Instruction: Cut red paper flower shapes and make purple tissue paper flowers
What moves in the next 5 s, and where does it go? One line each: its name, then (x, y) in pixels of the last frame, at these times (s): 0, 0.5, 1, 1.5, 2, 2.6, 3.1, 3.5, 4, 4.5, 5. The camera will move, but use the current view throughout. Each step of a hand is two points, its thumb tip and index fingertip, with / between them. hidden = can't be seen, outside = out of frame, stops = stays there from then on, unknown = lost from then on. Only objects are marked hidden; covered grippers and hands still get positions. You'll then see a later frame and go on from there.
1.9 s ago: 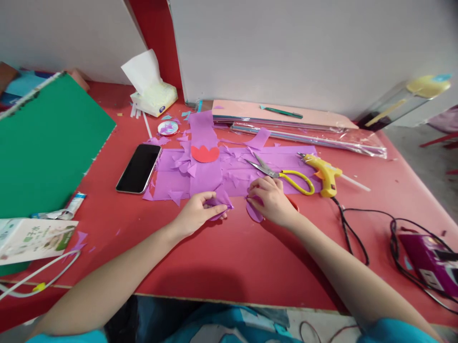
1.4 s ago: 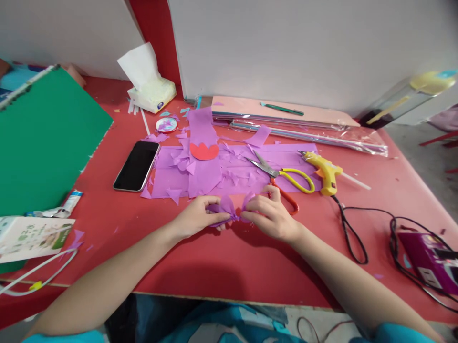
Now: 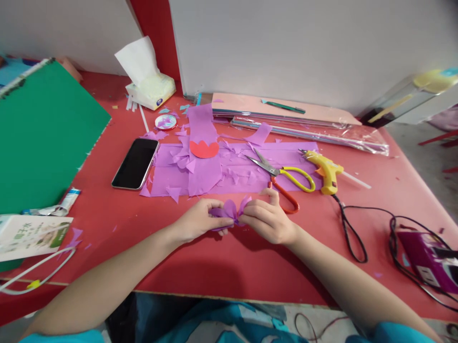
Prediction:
purple tissue paper flower: (228, 212) (228, 211) (230, 210) (229, 208) (229, 208) (230, 208) (229, 208) (229, 206) (234, 203) (236, 213) (232, 212)
left hand: (237, 220)/(231, 221) (237, 220)/(232, 216) (236, 217)/(229, 213) (236, 215)/(232, 210) (237, 215)/(230, 213) (238, 215)/(233, 212) (237, 215)/(233, 213) (235, 214)/(234, 204) (214, 185)/(218, 187) (232, 219)/(228, 195) (224, 201)/(222, 183)
right hand: (252, 216)/(239, 221) (251, 215)/(239, 219) (245, 213)/(242, 215) (237, 219)/(240, 214) (237, 217)/(240, 214) (238, 214)/(239, 212) (240, 213)/(239, 213) (241, 211)/(240, 211) (243, 208)/(243, 212) (243, 214)/(242, 219) (250, 211)/(244, 214)

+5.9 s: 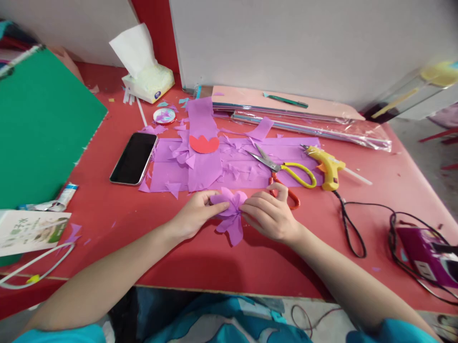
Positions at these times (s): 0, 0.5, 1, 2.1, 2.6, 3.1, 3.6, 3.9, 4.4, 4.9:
purple tissue paper flower: (232, 212) (232, 214) (233, 215) (233, 218) (233, 219) (231, 217) (234, 212) (236, 211) (240, 220) (233, 206)
left hand: (232, 203)/(230, 203) (234, 205)/(233, 202) (233, 205)/(232, 203) (233, 203)/(236, 202) (234, 204)/(236, 205) (234, 205)/(238, 206) (227, 196)/(226, 190) (241, 241)/(236, 201) (233, 214)/(232, 215) (228, 203)/(225, 200)

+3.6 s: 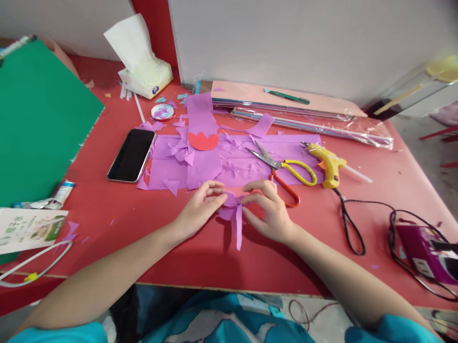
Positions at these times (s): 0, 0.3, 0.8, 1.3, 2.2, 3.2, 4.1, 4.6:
purple tissue paper flower: (233, 211) (235, 209) (239, 218) (233, 204) (230, 201) (236, 206) (237, 215) (233, 213)
left hand: (227, 194)/(225, 188) (241, 239)/(235, 199) (232, 213)/(231, 213) (227, 201)/(225, 198) (225, 195)/(225, 196) (229, 206)/(229, 202) (229, 212)/(233, 212) (233, 212)/(235, 212)
right hand: (246, 205)/(242, 204) (245, 202)/(244, 203) (241, 209)/(244, 214) (240, 206)/(242, 206) (246, 205)/(248, 199) (247, 205)/(244, 209) (247, 210)/(241, 213) (245, 211)/(240, 214)

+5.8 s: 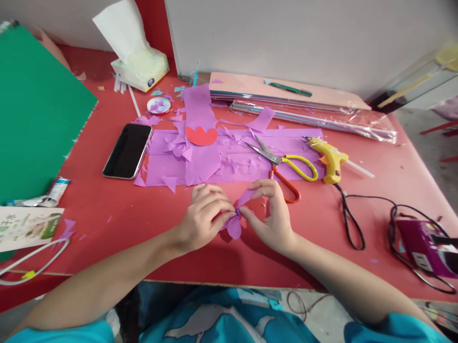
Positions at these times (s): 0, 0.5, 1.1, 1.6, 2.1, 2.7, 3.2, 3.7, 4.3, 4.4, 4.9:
purple tissue paper flower: (235, 216) (233, 214) (233, 203) (233, 199) (233, 204) (234, 204) (234, 205) (232, 209) (233, 205) (233, 204) (234, 198)
left hand: (233, 210)/(232, 213) (231, 211)/(232, 212) (230, 207)/(231, 207) (230, 201)/(226, 200) (225, 202)/(225, 201) (231, 211)/(235, 210) (231, 211)/(236, 210) (231, 209)/(235, 206) (228, 206)/(230, 206) (227, 206)/(231, 207) (234, 208)/(234, 205)
right hand: (243, 205)/(251, 200) (246, 206)/(237, 208) (241, 208)/(240, 207) (245, 200)/(245, 201) (246, 202)/(245, 205) (240, 206)/(240, 210) (239, 208)/(239, 210) (237, 209)/(237, 213) (234, 211)/(235, 196) (236, 210)/(236, 199) (243, 206)/(241, 207)

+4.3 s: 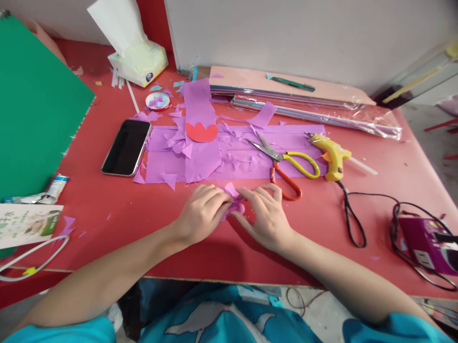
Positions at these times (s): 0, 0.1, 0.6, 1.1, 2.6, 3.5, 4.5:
left hand: (229, 203)/(231, 203) (227, 203)/(231, 204) (234, 205)/(234, 202) (232, 202)/(229, 201) (230, 203)/(225, 195) (226, 198)/(226, 198) (228, 206)/(228, 210)
right hand: (235, 208)/(235, 193) (236, 207)/(236, 197) (244, 203)/(242, 204) (244, 206)/(239, 208) (242, 199)/(242, 201) (239, 205)/(238, 206) (236, 206)/(233, 209)

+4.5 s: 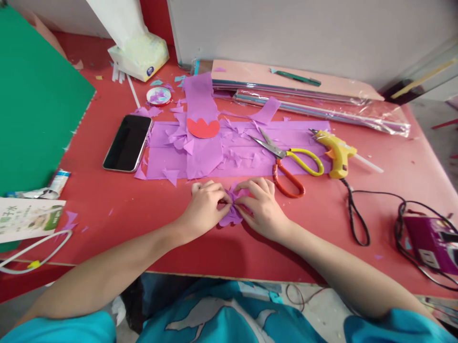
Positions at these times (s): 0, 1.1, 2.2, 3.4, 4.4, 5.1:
left hand: (229, 203)/(230, 207) (229, 205)/(230, 208) (222, 189)/(217, 196) (238, 204)/(234, 204) (237, 202)/(230, 195) (229, 204)/(228, 194)

